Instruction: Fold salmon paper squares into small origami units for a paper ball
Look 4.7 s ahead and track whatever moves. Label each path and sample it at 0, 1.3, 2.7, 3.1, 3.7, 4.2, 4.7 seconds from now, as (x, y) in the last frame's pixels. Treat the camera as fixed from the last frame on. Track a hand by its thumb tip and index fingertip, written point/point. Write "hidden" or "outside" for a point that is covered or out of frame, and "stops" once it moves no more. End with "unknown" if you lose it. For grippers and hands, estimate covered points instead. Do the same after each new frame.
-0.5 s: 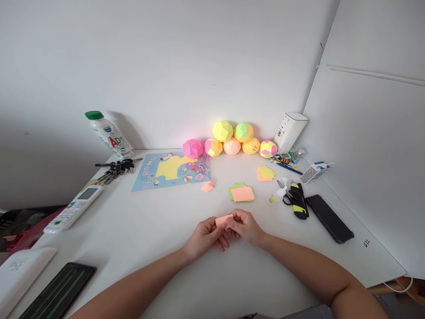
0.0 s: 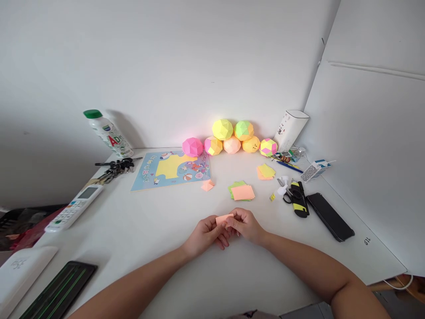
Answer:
left hand: (227, 222)/(226, 230) (227, 222)/(224, 231) (229, 226)/(223, 232) (230, 228)/(223, 233) (229, 226)/(224, 231) (219, 215)/(216, 224) (219, 215)/(221, 222)
right hand: (227, 218)/(230, 224) (228, 219)/(231, 225) (229, 231)/(232, 230) (232, 233)/(232, 233) (226, 227)/(225, 230) (230, 218)/(233, 225) (225, 223)/(227, 230)

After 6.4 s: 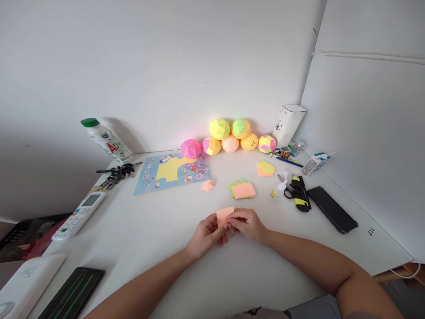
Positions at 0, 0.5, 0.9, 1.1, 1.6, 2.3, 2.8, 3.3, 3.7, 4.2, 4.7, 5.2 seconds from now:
left hand: (228, 224)/(228, 227) (228, 221)/(225, 227) (226, 219)/(226, 222) (227, 219)/(227, 221) (227, 219)/(224, 226) (227, 218)/(224, 225) (224, 216)/(222, 224) (228, 221)/(223, 227) (228, 225)/(224, 229) (226, 220)/(221, 233) (228, 223)/(223, 229) (226, 219)/(224, 224)
right hand: (230, 220)/(226, 223) (230, 221)/(229, 222) (228, 218)/(229, 214) (229, 217)/(229, 221) (229, 218)/(233, 224) (229, 218)/(230, 223) (229, 217)/(232, 223) (229, 218)/(234, 224) (229, 226)/(231, 227) (234, 217)/(236, 218) (229, 223)/(229, 226) (230, 221)/(230, 224)

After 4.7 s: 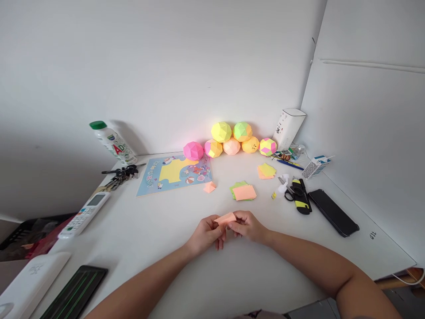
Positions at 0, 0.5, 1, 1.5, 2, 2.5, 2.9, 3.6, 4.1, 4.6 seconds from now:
left hand: (228, 224)/(224, 230) (227, 220)/(224, 226) (225, 222)/(219, 230) (225, 224)/(222, 224) (229, 230)/(228, 223) (226, 221)/(225, 225) (229, 224)/(227, 228) (221, 218)/(217, 224) (223, 217)/(220, 225) (225, 219)/(224, 221)
right hand: (230, 224)/(229, 228) (231, 223)/(231, 225) (235, 221)/(238, 224) (231, 218)/(233, 220) (231, 220)/(232, 221) (228, 228)/(230, 226) (230, 225)/(230, 227) (233, 225)/(233, 224) (233, 223)/(235, 223) (232, 216)/(231, 222)

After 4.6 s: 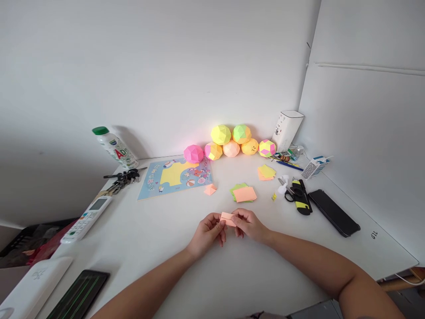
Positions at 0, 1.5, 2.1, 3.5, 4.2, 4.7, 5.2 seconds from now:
salmon paper square: (227, 219) (228, 227) (228, 231) (225, 221) (227, 219) stops
left hand: (226, 221)/(225, 223) (231, 230)/(230, 219) (224, 219)/(227, 222) (223, 217)/(226, 222) (229, 223)/(228, 227) (228, 221)/(226, 228) (226, 219)/(221, 227)
right hand: (232, 218)/(231, 224) (230, 225)/(229, 225) (232, 224)/(234, 218) (230, 229)/(229, 228) (231, 221)/(231, 223) (232, 221)/(232, 223) (231, 220)/(235, 214)

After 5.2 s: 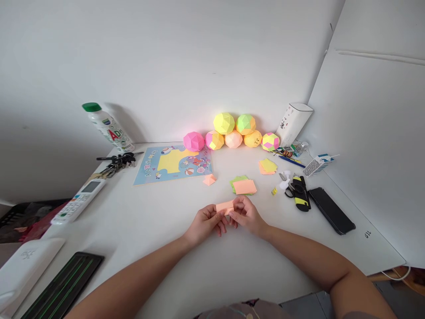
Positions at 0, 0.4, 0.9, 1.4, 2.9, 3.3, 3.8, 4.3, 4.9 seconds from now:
left hand: (225, 211)/(220, 218) (225, 210)/(225, 215) (226, 211)/(225, 215) (228, 214)/(225, 221) (231, 219)/(225, 223) (228, 215)/(221, 220) (230, 219)/(224, 224) (229, 218)/(220, 222) (224, 211)/(218, 212)
right hand: (231, 212)/(235, 206) (229, 211)/(230, 217) (230, 211)/(232, 218) (230, 213)/(232, 219) (229, 221)/(230, 222) (234, 215)/(235, 218) (232, 215)/(233, 218) (233, 218)/(236, 219) (230, 220)/(232, 208)

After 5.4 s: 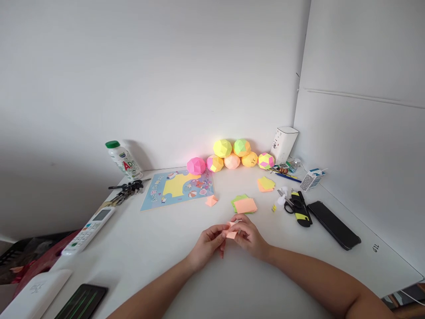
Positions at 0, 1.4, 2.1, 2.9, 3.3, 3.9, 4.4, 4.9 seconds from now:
salmon paper square: (231, 231) (231, 242) (227, 241) (227, 238) stops
left hand: (227, 233)/(231, 230) (228, 237)/(221, 239) (229, 241)/(234, 232) (227, 239)/(230, 230) stops
right hand: (234, 235)/(230, 233) (231, 235)/(234, 241) (231, 240)/(238, 244) (232, 235)/(235, 240) stops

